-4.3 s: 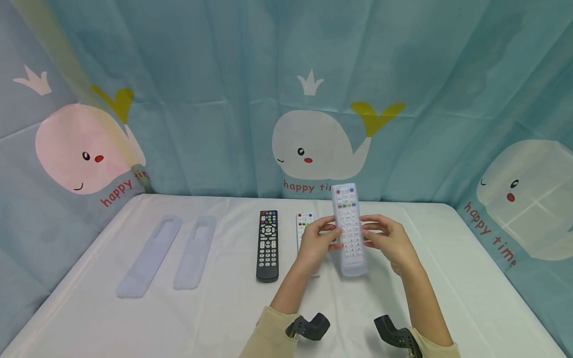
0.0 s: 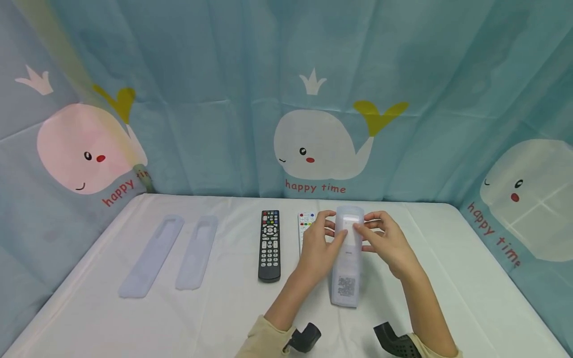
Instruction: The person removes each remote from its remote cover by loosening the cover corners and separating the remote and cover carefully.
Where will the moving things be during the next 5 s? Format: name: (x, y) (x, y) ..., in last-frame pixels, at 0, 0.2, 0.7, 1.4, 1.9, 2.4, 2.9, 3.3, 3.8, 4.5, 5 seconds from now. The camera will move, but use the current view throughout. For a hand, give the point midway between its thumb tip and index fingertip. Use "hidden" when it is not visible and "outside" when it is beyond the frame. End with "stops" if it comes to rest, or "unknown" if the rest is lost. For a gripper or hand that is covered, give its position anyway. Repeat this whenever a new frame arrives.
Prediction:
right hand: (355, 223) (355, 222) (355, 222) (360, 223) (361, 222) (364, 223) (365, 223) (363, 224) (365, 218) stops

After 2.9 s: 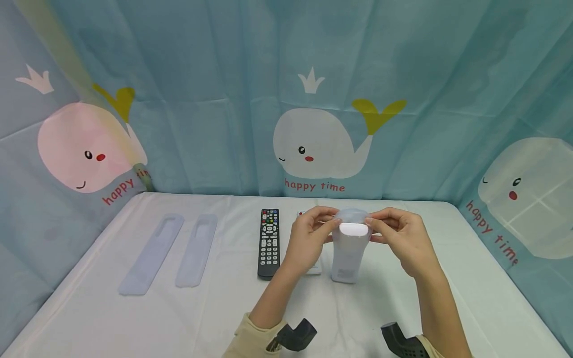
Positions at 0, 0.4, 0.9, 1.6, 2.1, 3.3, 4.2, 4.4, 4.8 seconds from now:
white remote control: (349, 250) (349, 250) (350, 248) (351, 245) (351, 244) (353, 244) (354, 243) (352, 241) (343, 239)
translucent silicone remote cover: (349, 251) (349, 251) (349, 249) (350, 246) (350, 245) (352, 245) (352, 244) (351, 242) (341, 240)
left hand: (335, 217) (336, 220) (334, 216) (336, 227) (336, 227) (341, 236) (334, 251) (329, 255) (318, 248)
right hand: (363, 221) (362, 222) (363, 216) (365, 217) (363, 217) (358, 216) (370, 210) stops

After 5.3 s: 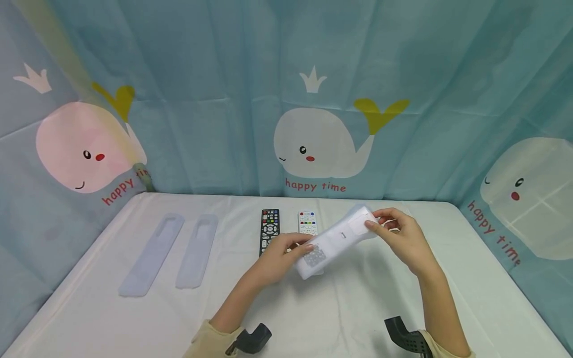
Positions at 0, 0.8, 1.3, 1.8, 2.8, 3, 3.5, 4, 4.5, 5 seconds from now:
white remote control: (338, 242) (333, 247) (333, 246) (334, 245) (336, 243) (336, 244) (339, 241) (342, 241) (344, 237) (348, 235)
left hand: (310, 246) (303, 244) (300, 244) (299, 243) (297, 243) (296, 243) (296, 244) (291, 254) (286, 250) (283, 248)
right hand: (365, 221) (358, 228) (360, 226) (362, 224) (365, 223) (366, 223) (368, 221) (370, 221) (375, 218) (380, 217)

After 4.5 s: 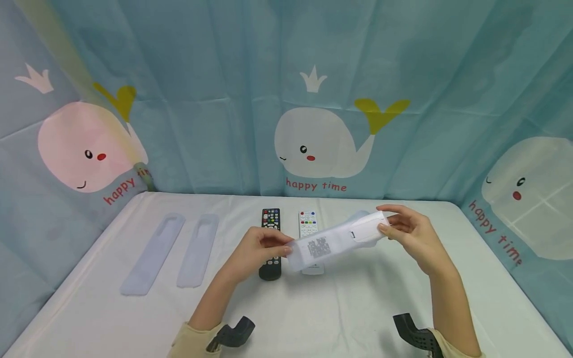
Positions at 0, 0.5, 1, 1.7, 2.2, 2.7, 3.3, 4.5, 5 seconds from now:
white remote control: (345, 237) (349, 235) (351, 234) (352, 234) (347, 236) (345, 237) (347, 235) (356, 229) (361, 227)
translucent silicone remote cover: (330, 243) (325, 244) (325, 244) (324, 244) (318, 250) (317, 252) (316, 250) (312, 249) (312, 249)
right hand: (375, 218) (380, 217) (384, 216) (385, 215) (378, 216) (378, 215) (380, 214) (388, 211) (393, 210)

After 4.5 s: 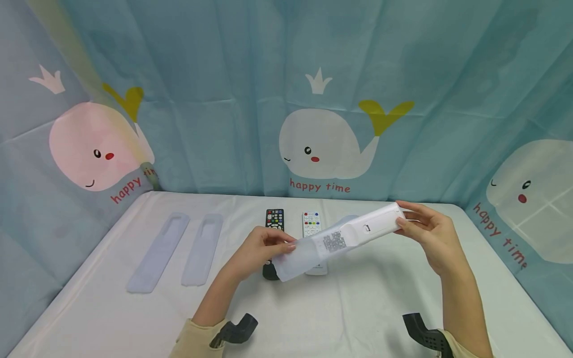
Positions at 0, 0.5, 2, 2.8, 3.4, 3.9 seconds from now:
translucent silicone remote cover: (316, 250) (315, 249) (313, 265) (306, 276) stops
left hand: (289, 249) (286, 248) (299, 261) (308, 262) stops
right hand: (392, 213) (397, 212) (399, 208) (383, 213) (379, 213) (389, 209)

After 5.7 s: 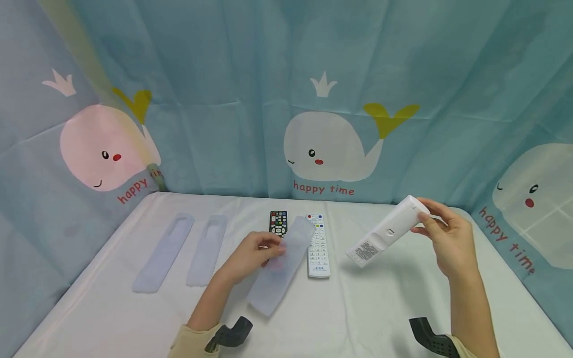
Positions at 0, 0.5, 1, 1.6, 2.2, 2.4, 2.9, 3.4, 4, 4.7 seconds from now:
white remote control: (386, 233) (378, 236) (371, 235) (366, 230) (362, 235) (359, 238) (356, 241) (353, 246) stops
translucent silicone remote cover: (282, 266) (268, 263) (256, 260) (248, 260) (246, 257) (243, 256) (239, 251) stops
left hand: (279, 251) (265, 247) (252, 245) (245, 245) (240, 242) (239, 240) (233, 237) (233, 237) (229, 238) (219, 240)
right hand: (415, 206) (402, 209) (390, 211) (380, 216) (375, 233) (372, 239) (369, 252) (362, 263) (359, 267) (364, 268)

